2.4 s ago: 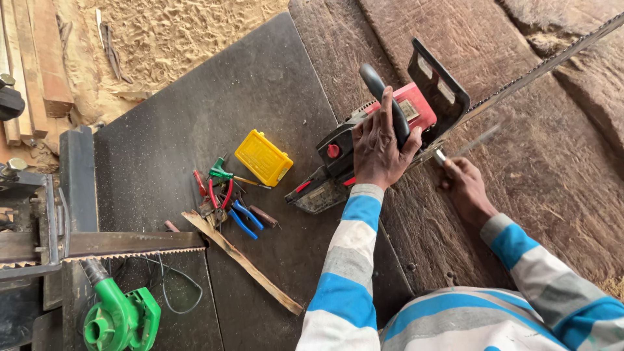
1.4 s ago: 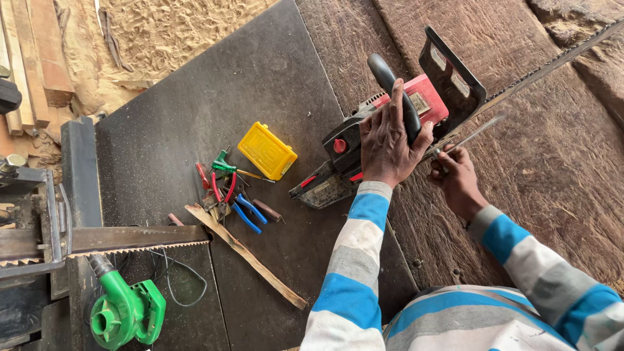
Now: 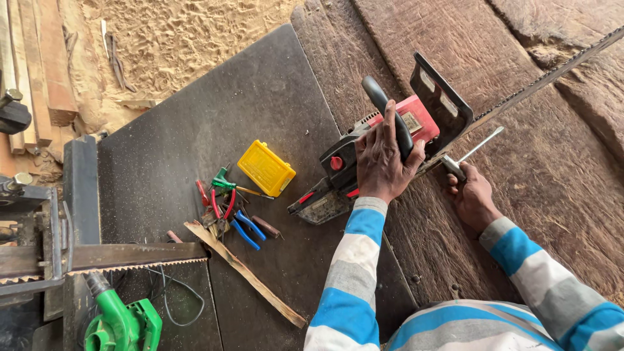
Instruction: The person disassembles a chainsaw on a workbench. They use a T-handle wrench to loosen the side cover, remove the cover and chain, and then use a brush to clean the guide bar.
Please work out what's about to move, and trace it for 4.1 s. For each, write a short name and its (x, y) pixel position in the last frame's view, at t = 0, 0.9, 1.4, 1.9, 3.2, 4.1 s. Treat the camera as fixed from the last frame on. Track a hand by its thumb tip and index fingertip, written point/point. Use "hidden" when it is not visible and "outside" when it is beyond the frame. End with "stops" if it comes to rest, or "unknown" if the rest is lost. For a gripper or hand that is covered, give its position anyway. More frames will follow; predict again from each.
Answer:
metal T-handle wrench: (470, 154) (451, 162) (426, 172) (474, 152) (472, 155) (468, 154)
right hand: (464, 163)/(455, 166) (445, 168)/(444, 166) (445, 183)/(439, 168) (462, 161)/(455, 157) (453, 167)/(449, 171) (455, 153)/(451, 160)

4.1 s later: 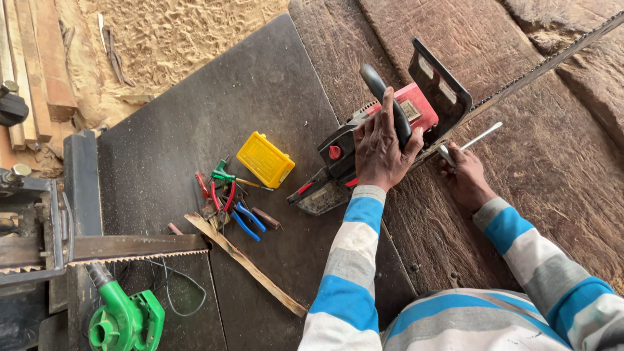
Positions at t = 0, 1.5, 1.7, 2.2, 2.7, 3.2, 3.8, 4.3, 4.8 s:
metal T-handle wrench: (468, 144) (431, 161) (429, 165) (476, 156) (448, 155) (427, 188) (469, 143) (429, 161) (456, 188)
right hand: (455, 143)/(451, 150) (451, 154)/(447, 152) (438, 155)/(447, 148) (458, 168)/(448, 171) (438, 161)/(431, 168) (443, 184)/(440, 180) (461, 148)/(454, 150) (445, 158)/(443, 152) (466, 150)/(462, 140)

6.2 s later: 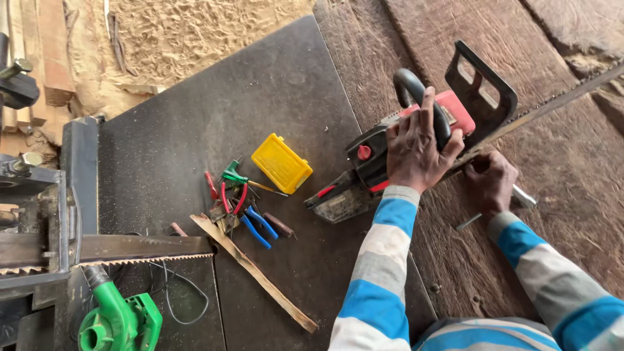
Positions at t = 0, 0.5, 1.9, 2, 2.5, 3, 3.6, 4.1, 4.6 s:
right hand: (470, 162)/(479, 163) (472, 158)/(468, 158) (481, 162)/(485, 160) (478, 163)/(485, 162) (482, 156)/(478, 158) (480, 158)/(483, 160) (473, 160)/(477, 157) stops

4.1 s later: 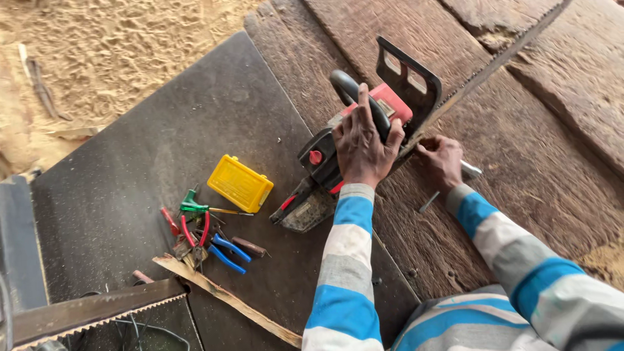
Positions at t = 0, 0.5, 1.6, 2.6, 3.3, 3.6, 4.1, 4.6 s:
left hand: (400, 121)/(362, 85) (395, 118)/(355, 82) (395, 120)/(357, 83) (388, 121)/(349, 86) stops

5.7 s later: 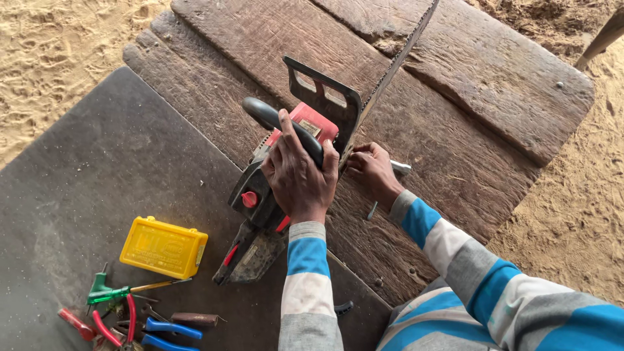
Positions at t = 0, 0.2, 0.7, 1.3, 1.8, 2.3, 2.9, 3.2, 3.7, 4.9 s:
red and black chainsaw: (316, 146) (320, 142) (324, 139) (336, 132) (335, 130) (330, 130) (333, 135) (336, 132) (333, 131) (333, 126)
metal T-handle wrench: (376, 204) (376, 204) (376, 204) (376, 204) (376, 204) (376, 204) (376, 204) (376, 204) (376, 204) (366, 143)
left hand: (328, 139)/(277, 109) (331, 136)/(280, 106) (337, 132)/(287, 103) (349, 129)/(303, 97) (344, 130)/(302, 97) (339, 130)/(298, 97) (344, 130)/(301, 99) stops
right hand: (352, 152)/(350, 149) (355, 150)/(352, 146) (357, 153)/(353, 144) (362, 147)/(358, 141) (353, 150)/(350, 142) (348, 169)/(350, 166) (348, 164)/(342, 158) (348, 157)/(343, 160) (348, 158)/(344, 162) (356, 153)/(356, 155)

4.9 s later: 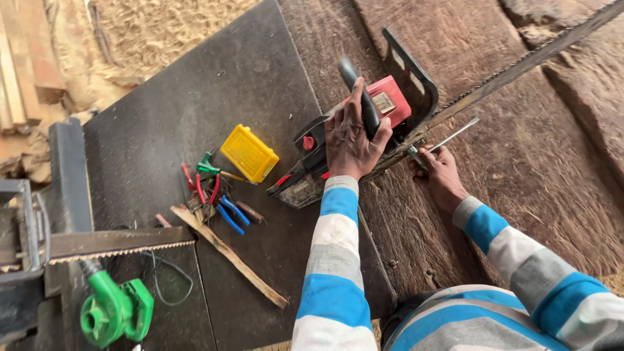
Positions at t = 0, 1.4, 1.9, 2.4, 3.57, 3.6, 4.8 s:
metal T-handle wrench: (441, 143) (428, 151) (399, 164) (413, 170) (397, 170) (397, 170) (411, 203)
right hand: (422, 149)/(423, 151) (431, 160)/(423, 169) (414, 162)/(418, 156) (428, 167)/(426, 164) (412, 175)/(403, 174) (414, 176)/(406, 175) (415, 150)/(416, 146)

